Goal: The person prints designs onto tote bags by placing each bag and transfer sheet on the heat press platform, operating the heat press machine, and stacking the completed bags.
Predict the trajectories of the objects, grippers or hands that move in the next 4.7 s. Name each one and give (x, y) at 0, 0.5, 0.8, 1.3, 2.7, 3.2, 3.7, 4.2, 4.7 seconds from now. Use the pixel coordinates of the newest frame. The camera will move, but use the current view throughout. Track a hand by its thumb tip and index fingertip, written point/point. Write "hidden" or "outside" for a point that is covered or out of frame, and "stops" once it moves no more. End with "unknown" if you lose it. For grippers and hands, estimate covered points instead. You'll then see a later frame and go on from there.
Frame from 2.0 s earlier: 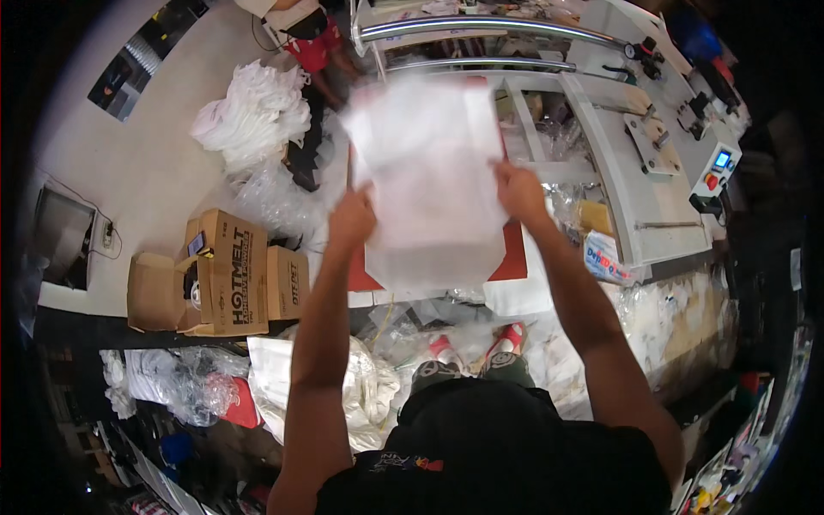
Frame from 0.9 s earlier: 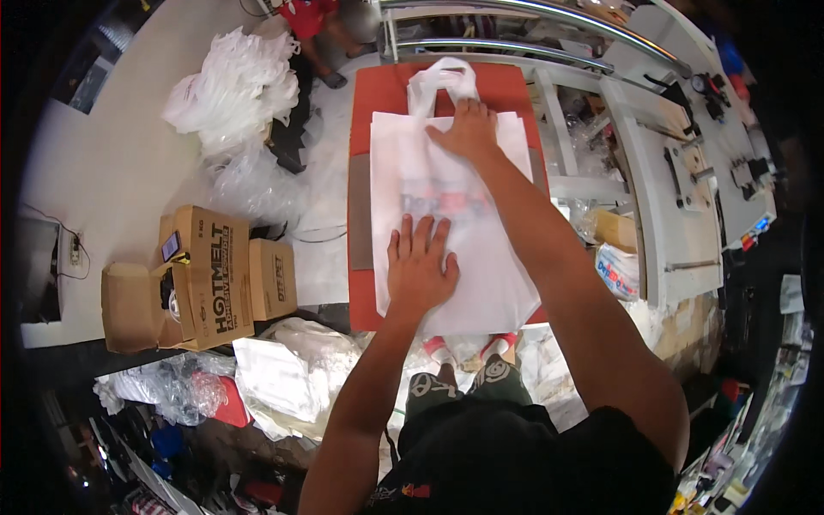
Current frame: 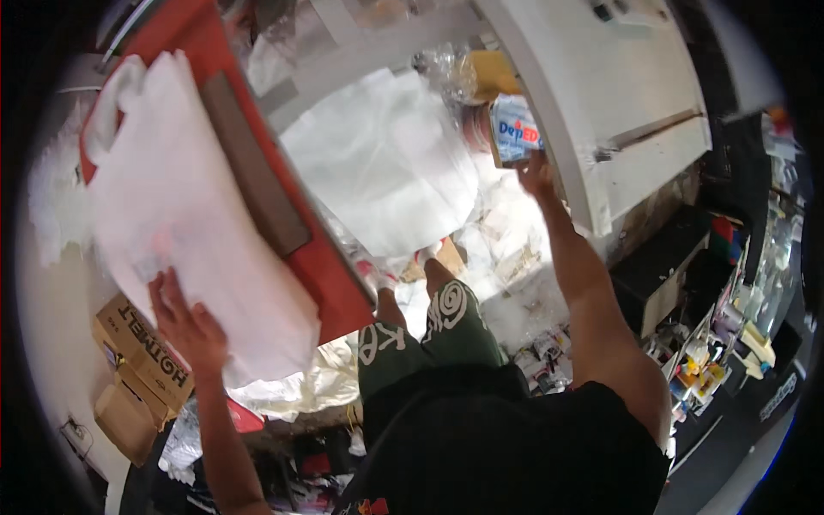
white tote bag: (193, 229) (184, 241) (177, 252) (194, 256) (187, 256) stops
sliding heat press head: (605, 84) (605, 84) (605, 84) (605, 84) (605, 84) (605, 84) outside outside (149, 188)
clear logo transfer sheet: (518, 130) (516, 127) (514, 132) (510, 215) (169, 247) (168, 238) (168, 238) (168, 238) hidden
left hand: (196, 300)/(169, 268) (190, 301)/(163, 269) (184, 310)/(157, 278) (203, 303)/(172, 270) (128, 258)/(120, 241) (218, 378)/(214, 370) (326, 391)/(330, 393) (365, 379)/(366, 377) (419, 385)/(419, 381)
right hand: (513, 163)/(526, 146) (513, 125)/(519, 99) (519, 114)/(522, 107) (522, 198)/(519, 193) (231, 239)/(210, 202) (706, 124)/(741, 118) (720, 97)/(727, 93) (606, 149)/(623, 115) (245, 392)/(230, 364)

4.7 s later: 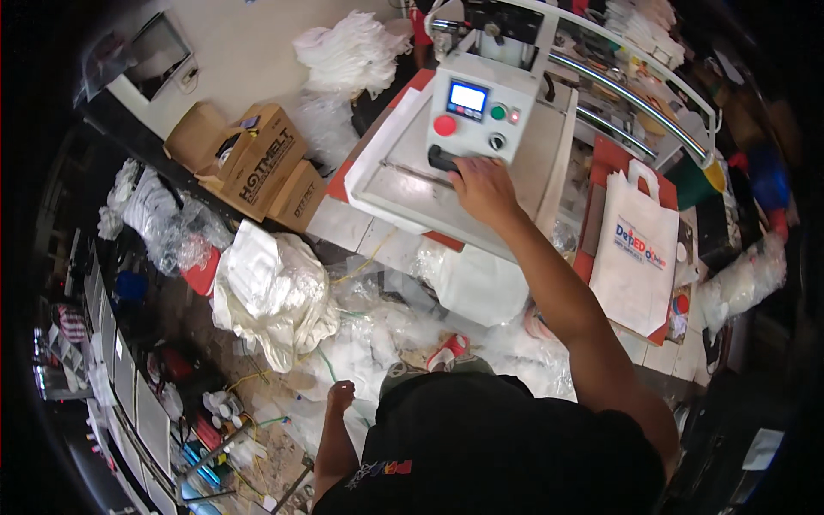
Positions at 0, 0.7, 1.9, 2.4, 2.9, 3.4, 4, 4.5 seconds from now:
white tote bag: (636, 252) (636, 252) (636, 252) (639, 265) outside hidden outside outside
sliding heat press head: (470, 135) (419, 174) stops
clear logo transfer sheet: (640, 243) (640, 243) (601, 389) hidden hidden hidden hidden hidden
left hand: (351, 384)/(353, 384) (374, 453)/(376, 457) (577, 290)/(568, 278) (590, 292)/(577, 275) outside unknown
right hand: (452, 176)/(461, 170) (505, 251)/(510, 244) (626, 384)/(627, 379) (672, 329)/(677, 319) outside unknown

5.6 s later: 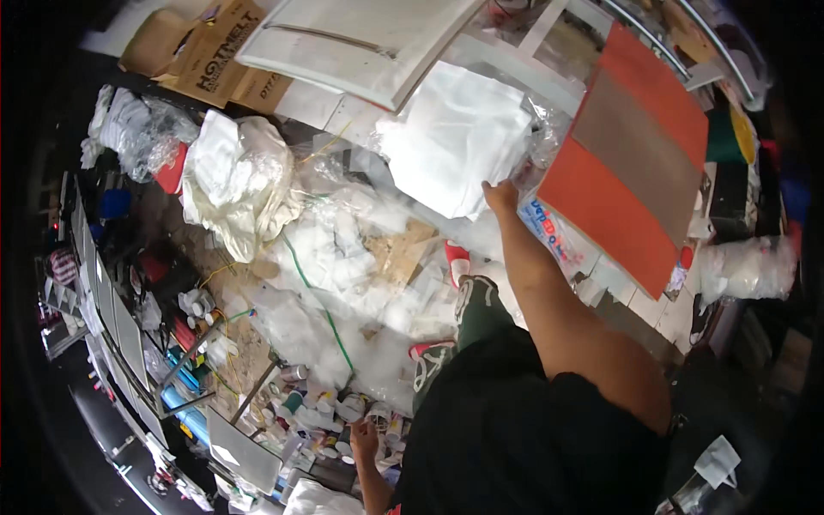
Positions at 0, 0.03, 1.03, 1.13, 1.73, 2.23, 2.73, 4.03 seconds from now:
white tote bag: (453, 139) (460, 139) (460, 139) (472, 138) (448, 158) (503, 288) (776, 157) (640, 171)
left hand: (372, 424)/(364, 420) (373, 422)/(365, 418) (328, 376)/(323, 371) (323, 380)/(317, 374) (330, 303)/(335, 301) (442, 229)/(451, 168) (657, 81)/(670, 56) (638, 108)/(641, 88)
right hand: (489, 190)/(505, 192) (488, 185)/(505, 188) (471, 180)/(493, 190) (470, 179)/(492, 186) (467, 205)/(475, 200) (580, 301)/(601, 278) (758, 253)/(767, 243) (666, 138)/(674, 125)

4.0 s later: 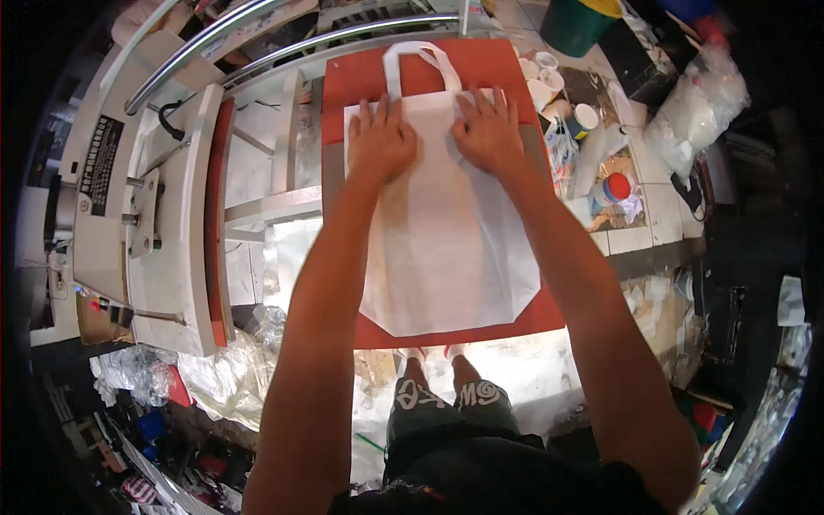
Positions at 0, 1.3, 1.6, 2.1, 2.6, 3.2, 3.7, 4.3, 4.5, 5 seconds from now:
white tote bag: (444, 212) (436, 247) stops
clear logo transfer sheet: hidden hidden hidden hidden hidden (435, 234) (434, 204) (440, 197) (429, 209) (429, 209)
left hand: (404, 132)/(395, 103) (315, 332)/(318, 339) (365, 405)/(358, 410) (383, 421)/(374, 422) (392, 393)/(369, 367) (359, 245)/(361, 238) (368, 224)/(358, 206) (364, 233)/(362, 211) (276, 261)/(264, 244) (142, 309)/(130, 299)
right hand: (462, 127)/(465, 98) (531, 295)/(542, 283) (487, 298)/(491, 291) (500, 293)/(504, 288) (454, 354)/(452, 346) (512, 215)/(515, 194) (504, 231)/(505, 209) (504, 223)/(508, 199) (559, 239)/(567, 213) (642, 309)/(644, 304)

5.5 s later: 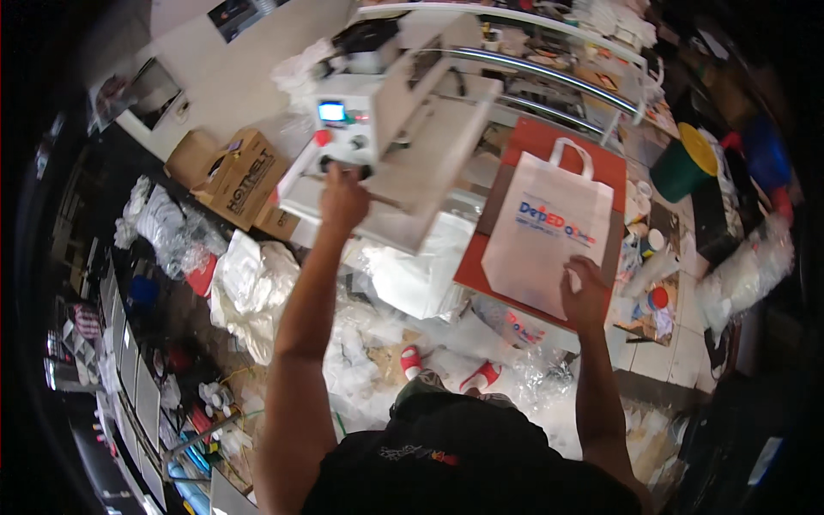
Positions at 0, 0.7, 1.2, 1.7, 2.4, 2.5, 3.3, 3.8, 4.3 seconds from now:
white tote bag: hidden (347, 162) (347, 162) (347, 162) (358, 164) (370, 163) (253, 434) outside outside
sliding heat press head: (386, 135) (574, 179) (599, 211) stops
left hand: (362, 187)/(359, 166) (293, 390)/(290, 383) (274, 342)/(273, 337) (271, 362)/(271, 363) (314, 188)/(304, 183) (320, 188)/(308, 181) (247, 440)/(237, 437) outside unknown
right hand: (569, 277)/(571, 269) (524, 213)/(530, 205) (408, 179)/(420, 171) (370, 162)/(373, 156) (444, 421)/(453, 424) (452, 410)/(461, 414) (242, 422)/(231, 423) outside unknown

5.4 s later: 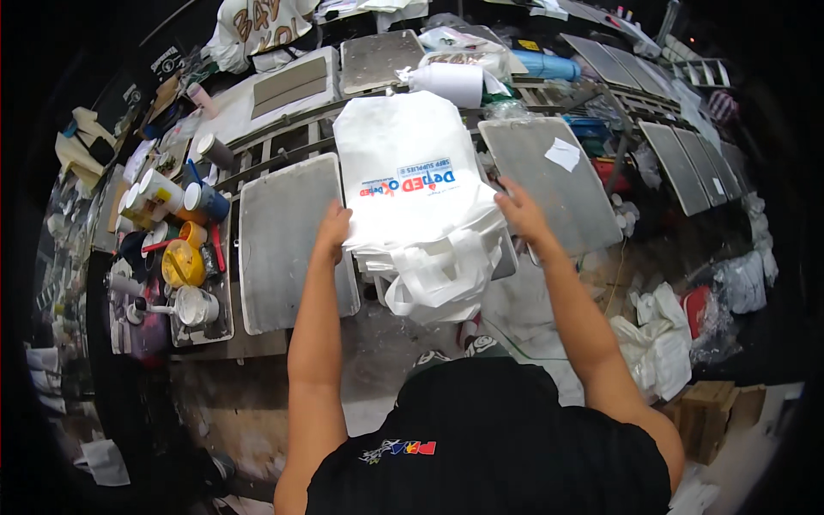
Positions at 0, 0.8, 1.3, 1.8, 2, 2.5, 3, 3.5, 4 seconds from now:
white tote bag: (412, 174) (460, 210) hidden hidden hidden hidden hidden hidden hidden
left hand: (351, 211)/(348, 202) (450, 342)/(447, 333) (604, 364)/(602, 353) (634, 400)/(635, 395) (639, 398)/(639, 393) (612, 488)/(602, 483) outside outside outside
right hand: (495, 197)/(495, 191) (568, 483)/(563, 487) outside outside outside outside outside outside outside

